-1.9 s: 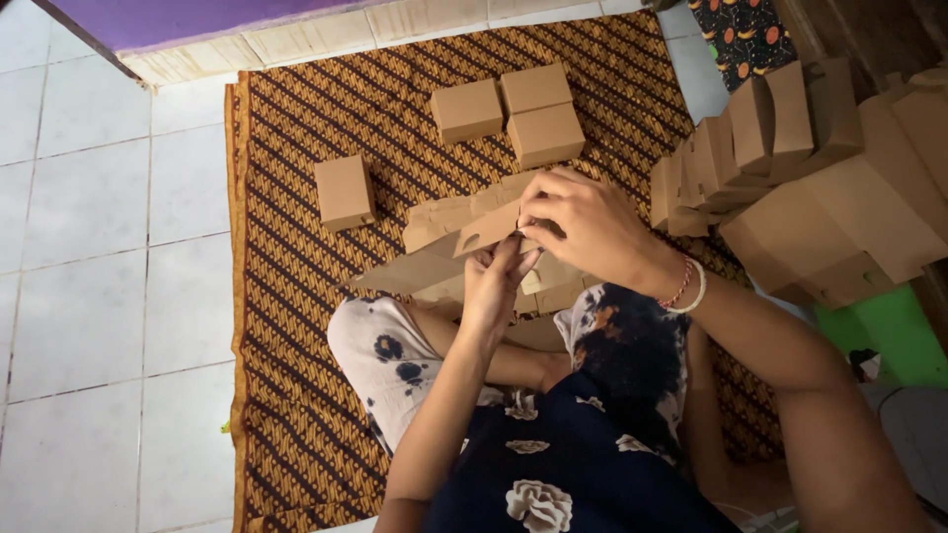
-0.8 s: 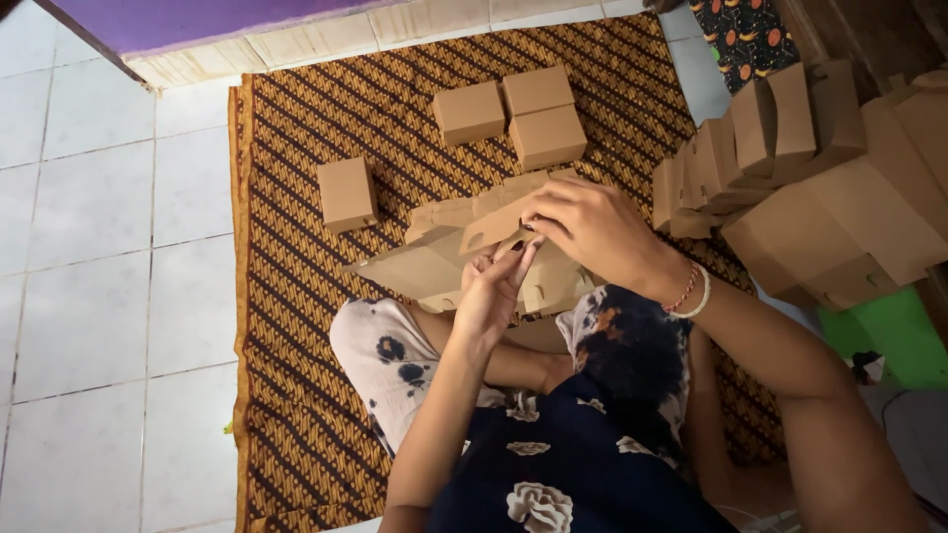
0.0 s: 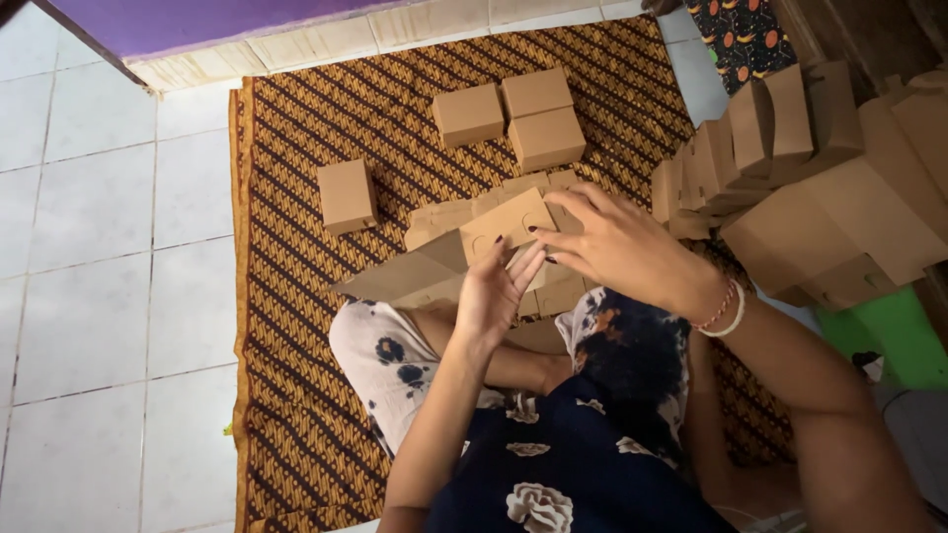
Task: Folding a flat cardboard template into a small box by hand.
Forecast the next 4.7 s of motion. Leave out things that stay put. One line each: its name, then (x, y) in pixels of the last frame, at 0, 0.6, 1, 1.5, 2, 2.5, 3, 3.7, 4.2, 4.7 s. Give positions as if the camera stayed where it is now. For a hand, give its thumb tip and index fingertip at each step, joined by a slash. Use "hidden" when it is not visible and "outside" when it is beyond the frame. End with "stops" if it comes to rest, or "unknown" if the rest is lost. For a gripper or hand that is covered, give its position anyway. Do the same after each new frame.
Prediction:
brown cardboard box template: (471, 252) (474, 258) (509, 302) (527, 269) (516, 253) (480, 271) (484, 271) (475, 271) stops
left hand: (503, 242)/(517, 237) (537, 255)/(543, 266) (522, 250)/(544, 248) (455, 236)/(507, 250) (484, 242)/(486, 228) (511, 245)/(516, 237) (492, 258)/(509, 245) (418, 304)/(439, 286) (473, 284)/(492, 262) (508, 262)/(495, 254)
right hand: (555, 252)/(547, 238) (520, 252)/(516, 244) (538, 232)/(535, 228) (561, 227)/(560, 229) (570, 208)/(572, 213) (547, 206)/(549, 210) (534, 215)/(537, 217) (529, 220)/(530, 220) (523, 219)/(525, 217) (522, 218)/(527, 216)

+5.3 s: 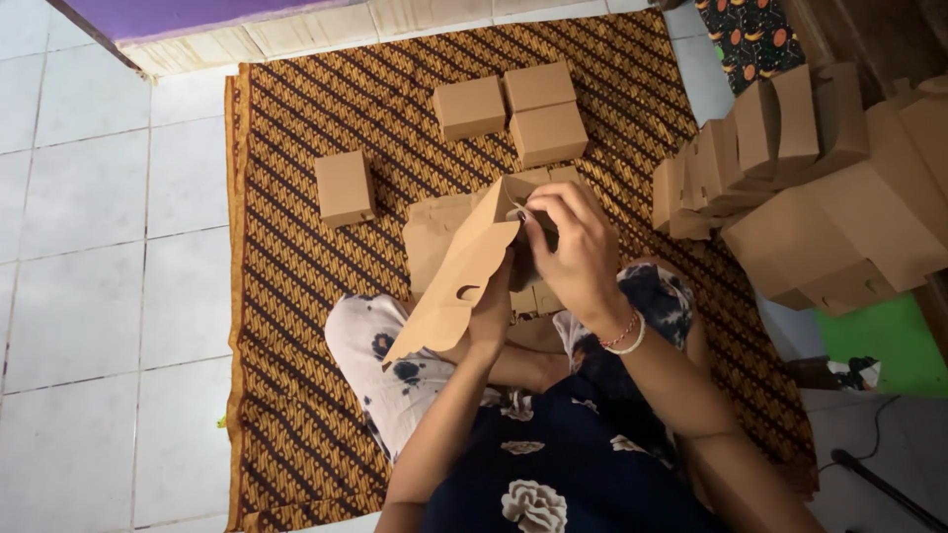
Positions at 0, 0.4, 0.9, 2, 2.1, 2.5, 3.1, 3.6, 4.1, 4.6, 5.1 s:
brown cardboard box template: (471, 264) (467, 265) (465, 260) (460, 248) (460, 243) (482, 220) (478, 229) (474, 235) (490, 232) stops
left hand: (514, 262)/(500, 251) (494, 267)/(499, 245) (495, 267)/(489, 246) (507, 257)/(476, 232) (498, 249)/(473, 229) (419, 231)/(425, 218) (407, 254)/(430, 247) (417, 253)/(437, 243) (478, 260)/(487, 243) (486, 248)/(494, 227) (461, 244)/(475, 256)
right hand: (522, 214)/(528, 212) (518, 217)/(521, 217) (521, 218)/(522, 219) (503, 249)/(501, 240) (497, 255)/(492, 237) (593, 199)/(586, 172) (571, 202)/(576, 176) (570, 202)/(571, 209) (577, 193)/(577, 193) (562, 204)/(559, 199) (570, 202)/(546, 190)

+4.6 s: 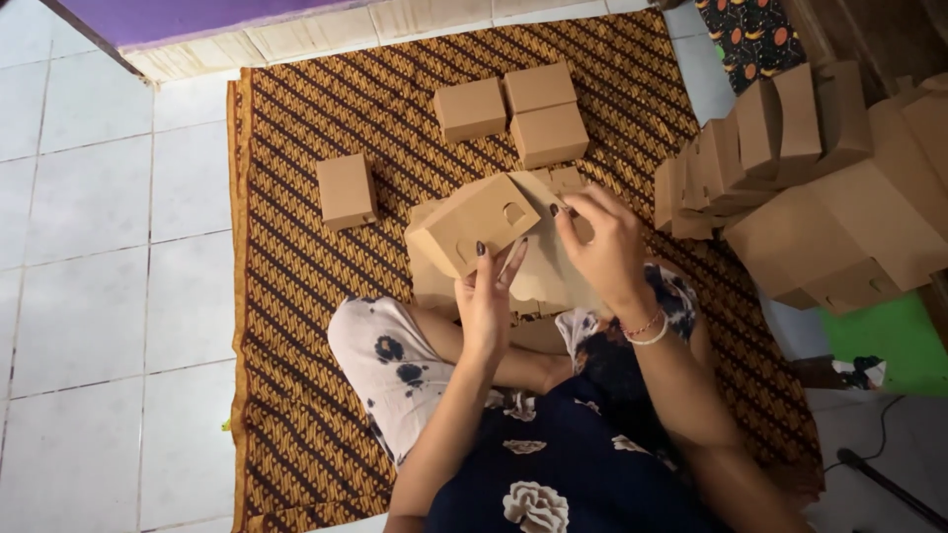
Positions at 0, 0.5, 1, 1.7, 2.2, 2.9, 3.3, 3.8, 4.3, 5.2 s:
left hand: (485, 250)/(493, 229) (460, 246)/(475, 258) (439, 242)/(457, 244) (454, 242)/(465, 259) (471, 251)/(474, 238) (515, 255)/(460, 224) (510, 254)/(511, 253) (491, 259)/(484, 231) (498, 249)/(504, 283) (497, 251)/(499, 237)
right hand: (560, 205)/(558, 200) (568, 203)/(544, 191) (549, 215)/(524, 214) (527, 235)/(531, 224) (520, 234)/(517, 226) (513, 232)/(510, 232) (519, 229)/(519, 228) (519, 234)/(520, 236) (520, 232)/(525, 235) (521, 231)/(527, 232)

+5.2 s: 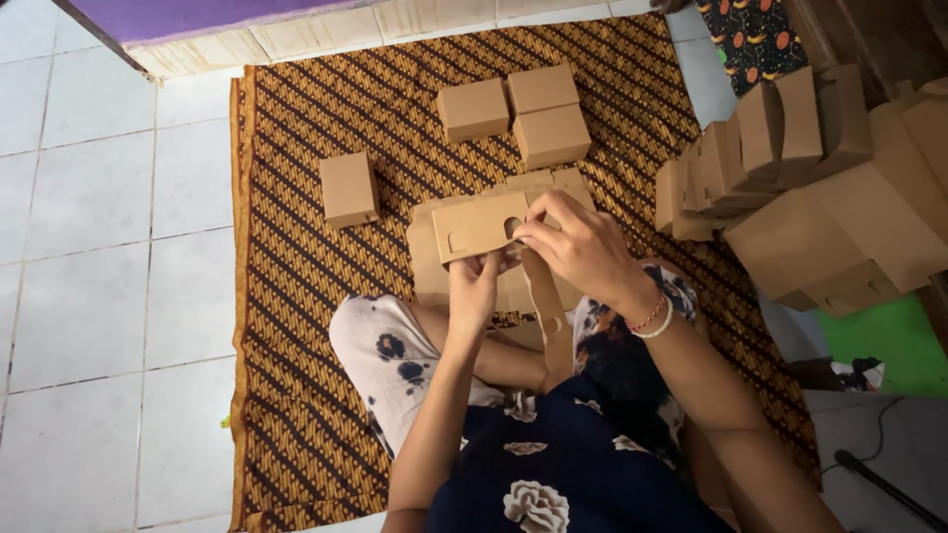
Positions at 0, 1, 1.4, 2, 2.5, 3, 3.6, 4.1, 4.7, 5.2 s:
brown cardboard box template: (495, 240) (496, 238) (495, 237) (494, 238) (493, 236) (489, 237) (476, 233) (462, 238) (450, 240) (449, 246)
left hand: (499, 250)/(501, 236) (512, 252)/(511, 238) (512, 250)/(507, 233) (510, 254)/(506, 238) (512, 258)/(506, 243) (509, 257)/(506, 242) (493, 243)/(495, 235) (484, 243)/(466, 234) (472, 240)/(447, 236) (464, 243)/(437, 236)
right hand: (524, 230)/(530, 231) (523, 224)/(530, 224) (524, 226)/(533, 223) (519, 225)/(529, 221) (518, 228)/(528, 225) (516, 228)/(521, 227) (529, 230)/(511, 230) (521, 271)/(511, 244) (513, 299)/(538, 299) (526, 290)/(536, 293)

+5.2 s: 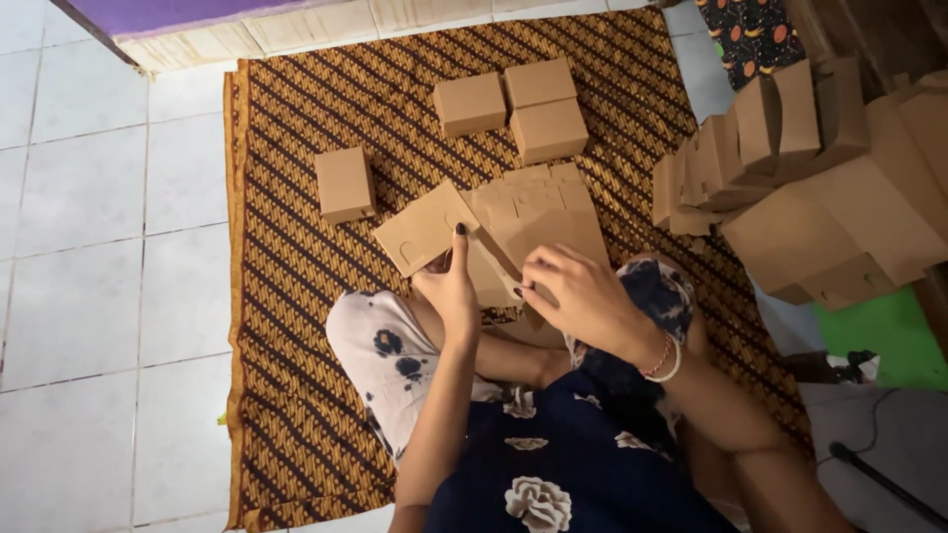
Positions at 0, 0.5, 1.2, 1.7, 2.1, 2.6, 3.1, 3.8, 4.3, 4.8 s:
brown cardboard box template: (449, 240) (448, 239) (526, 255) (504, 262) (504, 254) (490, 265) (487, 262) (484, 259) (483, 253) (487, 248)
left hand: (463, 236)/(436, 229) (459, 229)/(441, 230) (509, 261)/(529, 265) (554, 275)/(558, 279) (544, 261)/(549, 259) (535, 247)/(541, 247) (533, 246)/(539, 248) (533, 245)/(536, 242) (527, 248)/(530, 244) (511, 237)/(514, 249)
right hand: (526, 284)/(536, 288) (524, 275)/(519, 269) (531, 231)/(544, 240) (535, 225)/(546, 232) (544, 224)/(551, 227) (546, 231)/(539, 223) (545, 228)/(534, 224) (544, 226)/(542, 228) (540, 221)/(535, 218) (539, 231)/(543, 234)

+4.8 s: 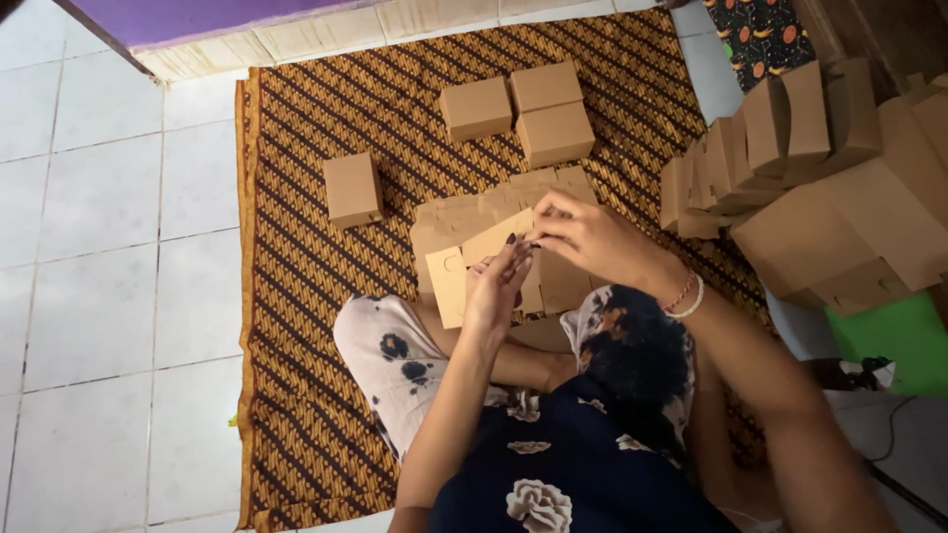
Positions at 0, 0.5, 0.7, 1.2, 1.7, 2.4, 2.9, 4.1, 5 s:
brown cardboard box template: (489, 255) (519, 250) (516, 249) (536, 259) (542, 283) stops
left hand: (513, 243)/(516, 255) (486, 242)/(484, 244) (470, 245)/(470, 240) (455, 247)/(456, 239) (506, 251)/(521, 256) (539, 261)/(551, 273) (541, 262)/(548, 266) (540, 257)/(545, 270) (530, 261)/(525, 253)
right hand: (540, 237)/(544, 240) (614, 196)/(604, 176) (622, 211)/(622, 172) (604, 231)/(611, 198) (589, 237)/(584, 240) (585, 245)/(578, 245) (578, 247)/(575, 242) stops

